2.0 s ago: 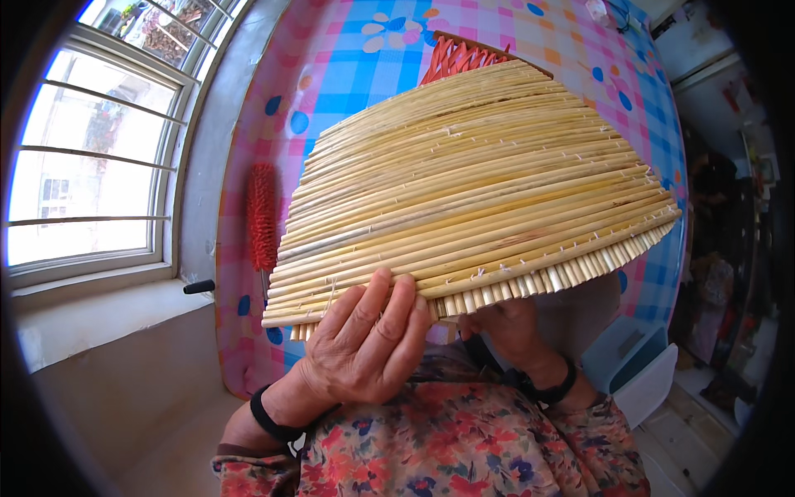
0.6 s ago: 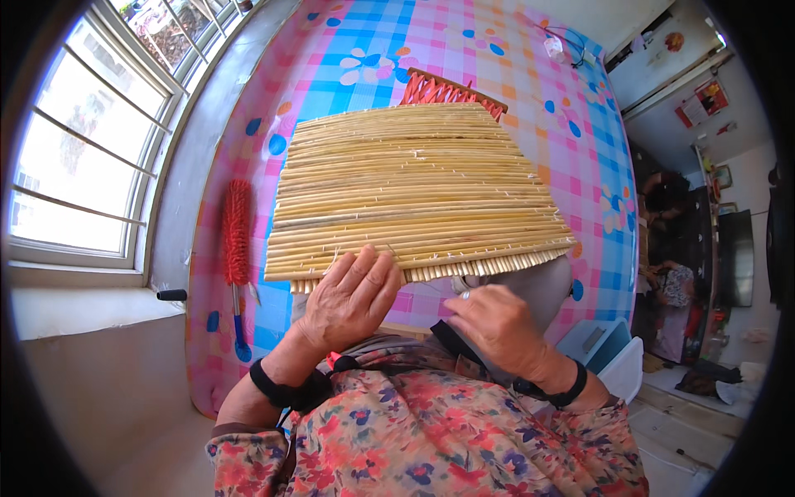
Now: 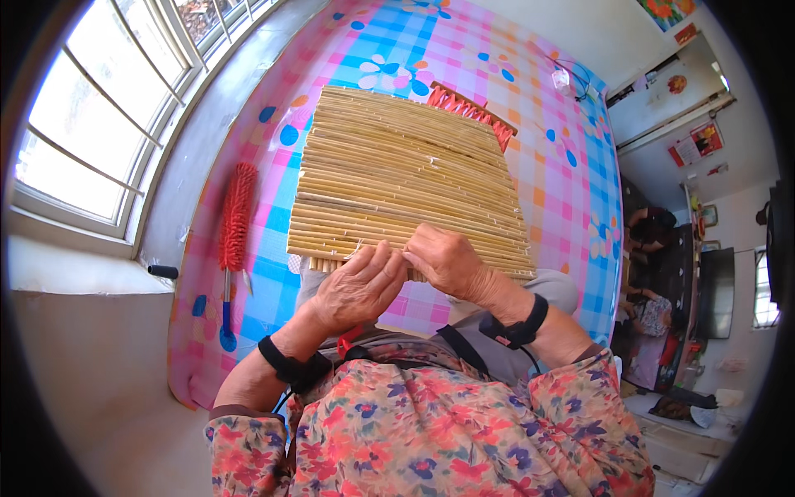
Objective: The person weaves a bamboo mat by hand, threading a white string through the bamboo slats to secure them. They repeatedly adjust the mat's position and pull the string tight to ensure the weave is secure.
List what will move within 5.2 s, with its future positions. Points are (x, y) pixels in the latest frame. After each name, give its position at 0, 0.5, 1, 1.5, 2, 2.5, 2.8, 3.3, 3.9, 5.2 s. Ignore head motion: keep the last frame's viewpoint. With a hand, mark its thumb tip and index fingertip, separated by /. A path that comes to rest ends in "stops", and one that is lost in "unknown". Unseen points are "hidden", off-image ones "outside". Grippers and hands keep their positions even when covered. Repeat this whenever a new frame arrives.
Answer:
bamboo slat mat: (407, 180) (392, 177) (393, 174) (392, 170) (391, 170) (398, 162) (400, 164) (399, 163) (393, 162) (379, 145)
white string with needle: (402, 252) (428, 245) (397, 251) (394, 255) (404, 236) (377, 254) (378, 247) (420, 217) (413, 251) (380, 212)
left hand: (387, 285)/(402, 263) (378, 294)/(390, 269) (368, 287)/(382, 265) (362, 285)/(375, 264) (362, 278)/(376, 256) (370, 285)/(377, 264) (361, 287)/(366, 273) (355, 284)/(367, 262) (382, 272)/(375, 256) (365, 216)/(364, 203)
right hand: (406, 258)/(414, 254) (474, 159)/(453, 180) (416, 266)/(408, 250) (404, 252)/(404, 253) (434, 202)/(428, 219) (385, 232)/(375, 261) (370, 239)/(372, 271) (453, 171)/(444, 187) (427, 215)/(416, 219) (399, 214)/(392, 199)

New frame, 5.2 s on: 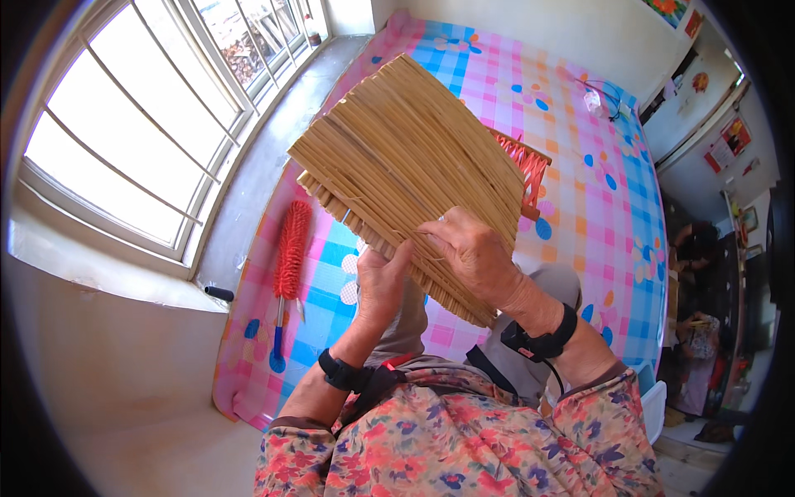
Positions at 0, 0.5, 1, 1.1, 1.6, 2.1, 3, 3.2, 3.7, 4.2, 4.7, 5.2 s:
bamboo slat mat: (416, 180) (399, 186) (400, 182) (399, 182) (399, 183) (400, 182) (397, 183) (396, 183) (390, 179) (426, 161) (606, 218) (540, 248)
white string with needle: (416, 236) (386, 241) (389, 243) (390, 248) (382, 243) (381, 241) (378, 243) (378, 244) (411, 242) (447, 241) (473, 297) (493, 343)
left hand: (406, 243)/(405, 232) (364, 250)/(366, 243) (347, 220)/(352, 220) (347, 222)/(353, 222) (347, 226)/(350, 226) (345, 226)/(350, 227) (342, 228)/(346, 228) (345, 230)/(348, 230) (353, 226)/(358, 229) (405, 212)/(406, 224) (578, 283)/(582, 278) (514, 346)/(539, 316)
right hand: (433, 238)/(426, 225) (398, 247)/(396, 237) (400, 252)/(398, 241) (404, 256)/(403, 246) (397, 253)/(389, 244) (397, 252)/(387, 242) (395, 251)/(385, 246) (398, 253)/(395, 249) (388, 256)/(391, 250) (464, 193)/(466, 178) (594, 234)/(582, 217) (516, 309)/(509, 289)

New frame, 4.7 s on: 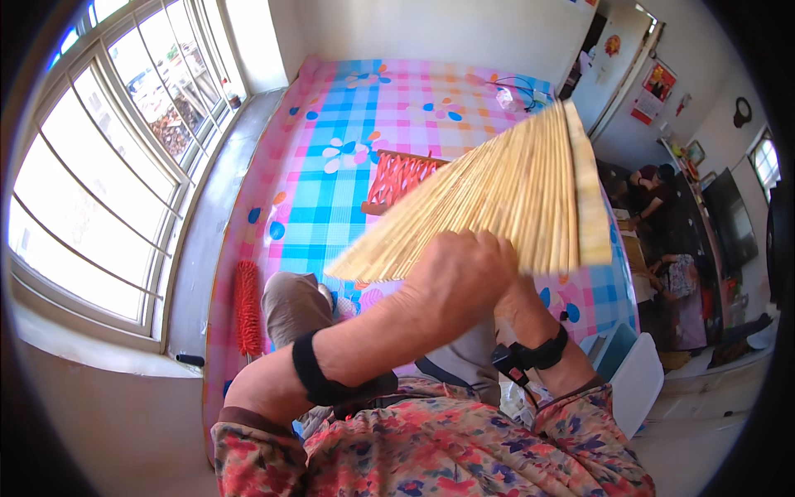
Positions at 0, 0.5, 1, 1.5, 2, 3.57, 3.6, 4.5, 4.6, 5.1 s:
bamboo slat mat: (497, 205) (435, 252) (431, 258) (440, 264) (441, 260) (482, 249) stops
white string with needle: (385, 313) (422, 351) (452, 382) hidden hidden hidden hidden hidden hidden (472, 371)
left hand: (479, 275)/(481, 268) (436, 349)/(451, 315) (388, 332)/(404, 311) (402, 339)/(415, 319) (415, 336)/(426, 319) (467, 316)/(497, 288) (468, 315)/(499, 288) (466, 319)/(499, 294) (466, 319)/(500, 296) (463, 327)/(494, 308)
right hand: (492, 224)/(478, 211) (436, 315)/(428, 298) (452, 335)/(450, 318) (461, 353)/(467, 332) (460, 362)/(469, 340) (481, 311)/(475, 308) (481, 311)/(475, 308) (482, 313)/(473, 317) (480, 312)/(471, 313) (475, 341)/(467, 327)

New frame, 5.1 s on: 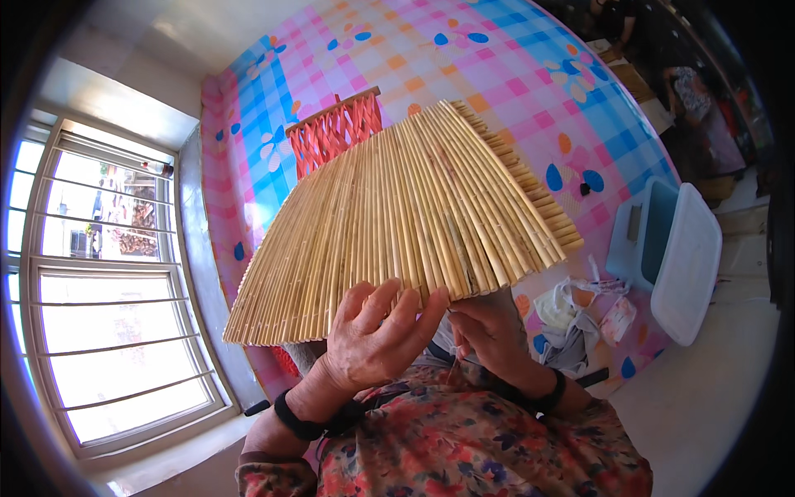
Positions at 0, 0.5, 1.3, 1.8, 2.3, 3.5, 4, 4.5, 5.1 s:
bamboo slat mat: (391, 209) (395, 208) (394, 206) (391, 203) (364, 214) (367, 203) (363, 205) (356, 215) (359, 207)
white string with needle: (455, 363) (453, 359) (451, 354) (447, 349) (432, 336) (420, 335) (427, 334) stops
left hand: (414, 324)/(439, 291) (415, 320)/(436, 296) (414, 318)/(436, 293) (409, 313)/(425, 292) (376, 310)/(379, 284) (385, 307)/(392, 277) (395, 304)/(399, 279) (405, 309)/(410, 287) (401, 303)/(407, 276)
right hand: (452, 318)/(435, 305) (445, 322)/(432, 305) (444, 312)/(429, 301) (438, 308)/(423, 296) (414, 309)/(404, 305) (414, 305)/(401, 300) (425, 303)/(414, 312) (432, 304)/(425, 308) (429, 300)/(425, 319)

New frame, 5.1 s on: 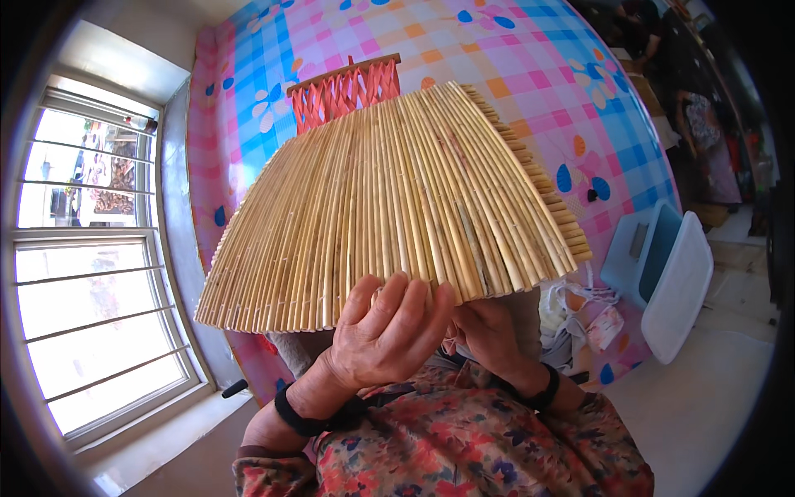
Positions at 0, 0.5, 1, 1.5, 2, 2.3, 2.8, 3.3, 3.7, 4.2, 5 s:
bamboo slat mat: (388, 196) (388, 191) (379, 185) (360, 191) (349, 195) (335, 184) (308, 184) (293, 218) (282, 243) stops
white string with needle: (447, 342) (443, 333) (434, 321) (425, 304) (436, 289) (403, 255) (383, 247) (385, 252) (388, 276) stops
left hand: (426, 313)/(441, 286) (416, 311)/(433, 281) (400, 309)/(414, 280) (393, 304)/(399, 268) (391, 279)/(398, 245) (359, 262)/(363, 227) (319, 249)/(319, 215) (326, 279)/(326, 249) (322, 282)/(320, 266) (326, 288)/(329, 257) (322, 290)/(321, 263)
right hand: (448, 305)/(441, 325) (440, 300)/(433, 317) (429, 281)/(422, 300) (419, 271)/(415, 280) (419, 256)/(418, 270) (420, 290)/(406, 283) (423, 323)/(413, 311) (463, 301)/(449, 294) (446, 341)/(432, 336) (441, 360)/(436, 346) (448, 365)/(437, 352)

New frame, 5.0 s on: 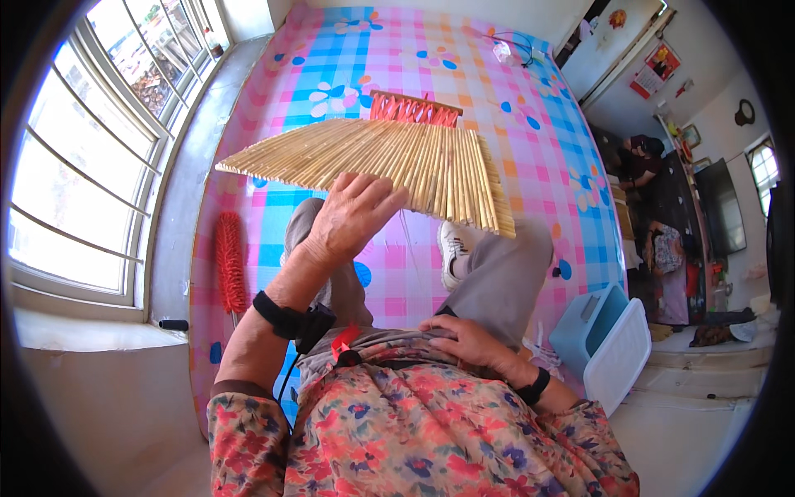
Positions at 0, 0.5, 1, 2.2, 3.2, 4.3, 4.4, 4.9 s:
bamboo slat mat: (383, 162) (365, 183) (347, 185) (343, 185) (334, 178) (345, 181) stops
white string with needle: (410, 246) (488, 263) (378, 241) (357, 244) (357, 246) (407, 223) (386, 229) (365, 241)
left hand: (384, 216)/(402, 192) (363, 251)/(369, 232) (348, 259)/(354, 242) (357, 252)/(356, 250) stops
right hand: (433, 344)/(424, 331) (522, 270)/(518, 269) (386, 244)/(386, 239) (362, 242)/(364, 239) (359, 241)/(363, 239) (459, 147)/(456, 153) (397, 202)/(399, 209) (370, 240)/(373, 239)

